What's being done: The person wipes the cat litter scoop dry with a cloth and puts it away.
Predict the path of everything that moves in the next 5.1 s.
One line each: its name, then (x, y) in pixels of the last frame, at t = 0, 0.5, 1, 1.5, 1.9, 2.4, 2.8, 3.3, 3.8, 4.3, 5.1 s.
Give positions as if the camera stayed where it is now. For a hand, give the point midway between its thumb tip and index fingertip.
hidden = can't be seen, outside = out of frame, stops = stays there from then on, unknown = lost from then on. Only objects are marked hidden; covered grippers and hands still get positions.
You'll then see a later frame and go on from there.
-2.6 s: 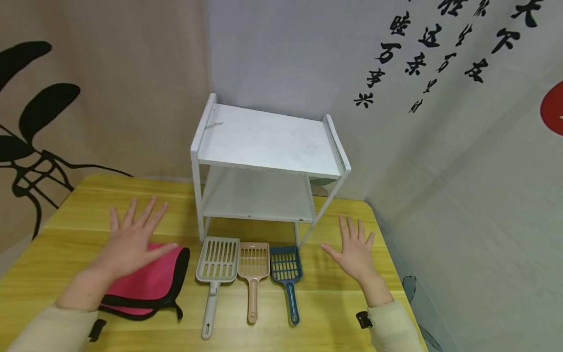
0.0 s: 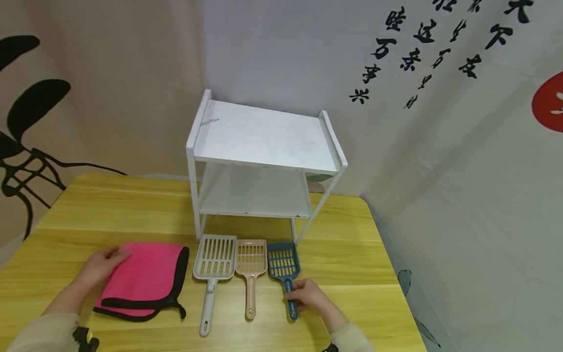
pink cloth with black trim: (145, 277) (144, 275) (137, 263) (142, 254) (163, 252) (201, 248) (224, 249) (233, 248) (235, 248) (233, 245) (207, 252)
blue litter scoop: (285, 271) (291, 263) (294, 263) (298, 257) (292, 259) (276, 261) (265, 262) stops
left hand: (118, 247) (124, 248) (122, 240) (128, 235) (157, 231) (195, 229) (230, 233) (255, 261) (256, 272) (244, 270) (217, 236)
right hand: (281, 295) (294, 281) (302, 278) (308, 276) (305, 276) (294, 273) (283, 272) (278, 270) (279, 266) (280, 268) (285, 270)

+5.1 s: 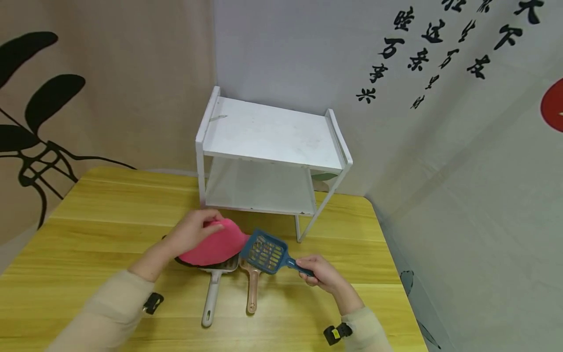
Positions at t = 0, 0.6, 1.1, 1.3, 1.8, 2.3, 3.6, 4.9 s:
pink cloth with black trim: (214, 244) (229, 241) (221, 238) (221, 234) (218, 241) (216, 242) (229, 248) (235, 254)
left hand: (223, 230) (264, 253) (256, 247) (251, 241) (227, 219) (221, 219) (239, 230) (246, 238)
right hand: (288, 265) (279, 268) (278, 269) (280, 267) (282, 274) (285, 269) (279, 266) (274, 270)

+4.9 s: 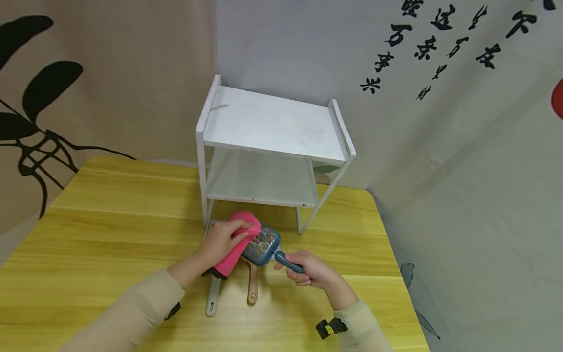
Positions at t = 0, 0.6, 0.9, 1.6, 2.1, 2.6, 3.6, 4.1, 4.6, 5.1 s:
pink cloth with black trim: (236, 246) (232, 254) (229, 253) (193, 240) (160, 235) (143, 231) (149, 231) (152, 231) (153, 231) (156, 231)
blue litter scoop: (267, 249) (275, 243) (274, 244) (284, 244) (289, 229) (291, 206) (312, 144) (317, 140) (318, 135) (319, 132)
left hand: (247, 231) (244, 238) (240, 233) (193, 215) (153, 209) (135, 205) (140, 205) (142, 206) (145, 207) (148, 206)
right hand: (275, 262) (284, 258) (286, 261) (305, 260) (315, 245) (323, 224) (331, 170) (338, 176) (332, 173) (328, 172)

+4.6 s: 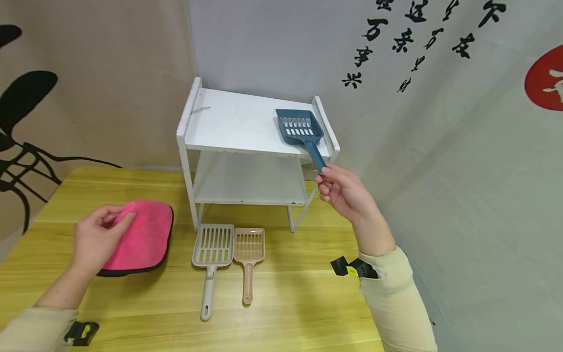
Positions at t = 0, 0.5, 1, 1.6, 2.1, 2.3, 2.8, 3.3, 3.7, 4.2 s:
blue litter scoop: (303, 133) (304, 130) (304, 122) stops
peach litter scoop: (249, 255) (249, 255) (249, 255) (249, 255) (249, 255) (249, 255) (249, 255) (255, 249) (259, 247) (261, 247)
right hand: (315, 169) (311, 168) (305, 161) (305, 164) (270, 231) (259, 251) (244, 269) (255, 258) (265, 256) (273, 256)

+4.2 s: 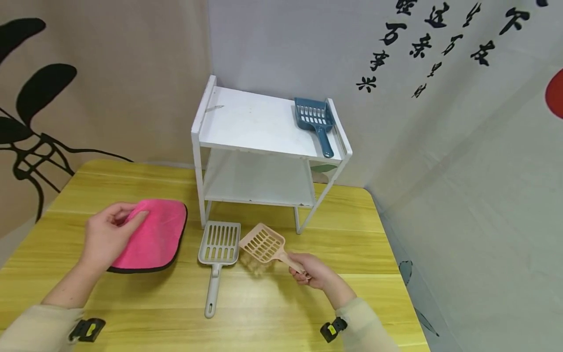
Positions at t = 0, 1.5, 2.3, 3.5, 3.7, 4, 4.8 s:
pink cloth with black trim: (153, 236) (219, 250) (215, 245) (229, 245) (227, 244) (222, 243) (204, 239)
peach litter scoop: (268, 247) (251, 253) (249, 251) (248, 264) (246, 261) (244, 259) (253, 250)
left hand: (142, 212) (234, 244) (231, 257) (245, 248) (243, 246) (236, 244) (208, 217)
right hand: (279, 257) (260, 259) (262, 257) (255, 263) (254, 263) (255, 265) (269, 263)

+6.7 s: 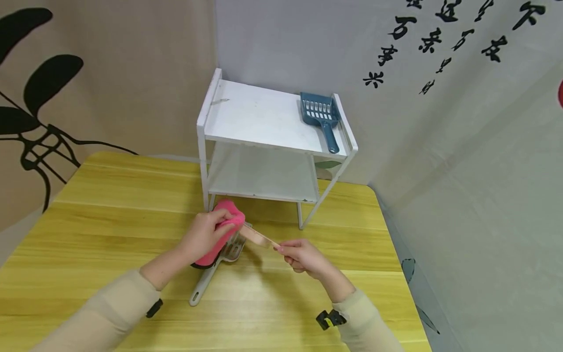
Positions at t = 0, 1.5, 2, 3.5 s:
pink cloth with black trim: (220, 233) (231, 231) (236, 232) (160, 221)
peach litter scoop: (256, 236) (253, 244) (252, 245) (282, 170)
left hand: (230, 224) (236, 222) (240, 229) (150, 194)
right hand: (271, 252) (270, 250) (270, 246) (306, 190)

